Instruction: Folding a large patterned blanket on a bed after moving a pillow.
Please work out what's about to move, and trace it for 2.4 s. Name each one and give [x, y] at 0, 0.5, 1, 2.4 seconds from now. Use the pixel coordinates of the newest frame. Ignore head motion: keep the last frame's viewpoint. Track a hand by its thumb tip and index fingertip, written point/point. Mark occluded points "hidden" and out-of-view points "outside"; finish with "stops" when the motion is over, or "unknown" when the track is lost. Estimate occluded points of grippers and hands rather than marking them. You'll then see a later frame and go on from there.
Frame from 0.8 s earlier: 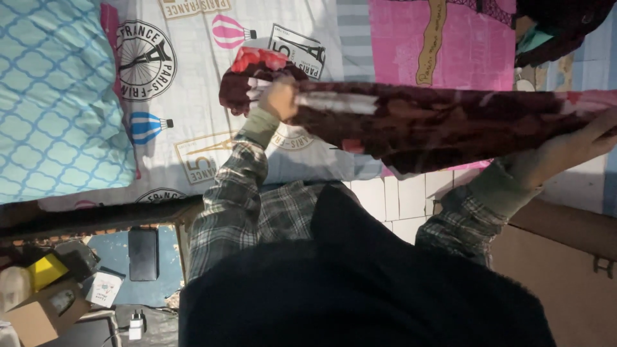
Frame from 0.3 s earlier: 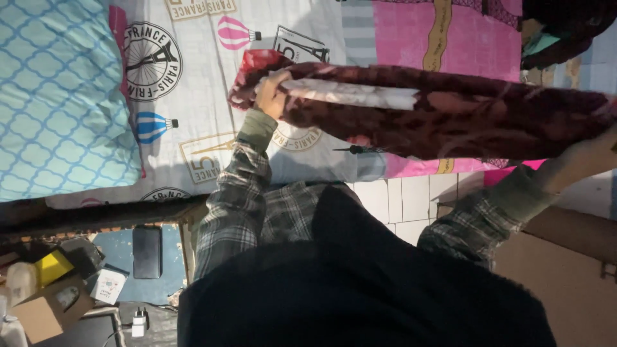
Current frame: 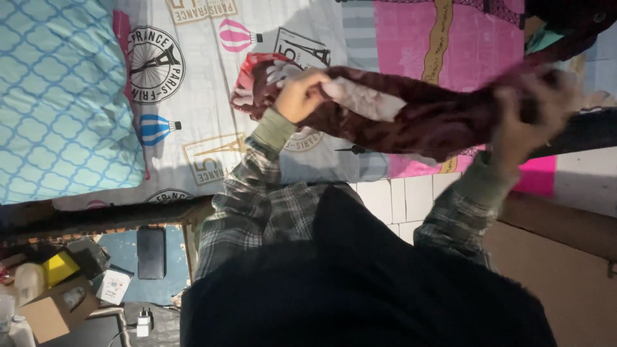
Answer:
maroon floral blanket: [390, 110] [328, 118] [338, 117] [352, 121]
left hand: [315, 89]/[328, 83] [345, 117]/[352, 109] [310, 108]/[321, 87] [333, 144]/[332, 125]
right hand: [506, 84]/[532, 81] [364, 123]/[369, 106] [394, 129]/[399, 124] [379, 116]/[377, 103]

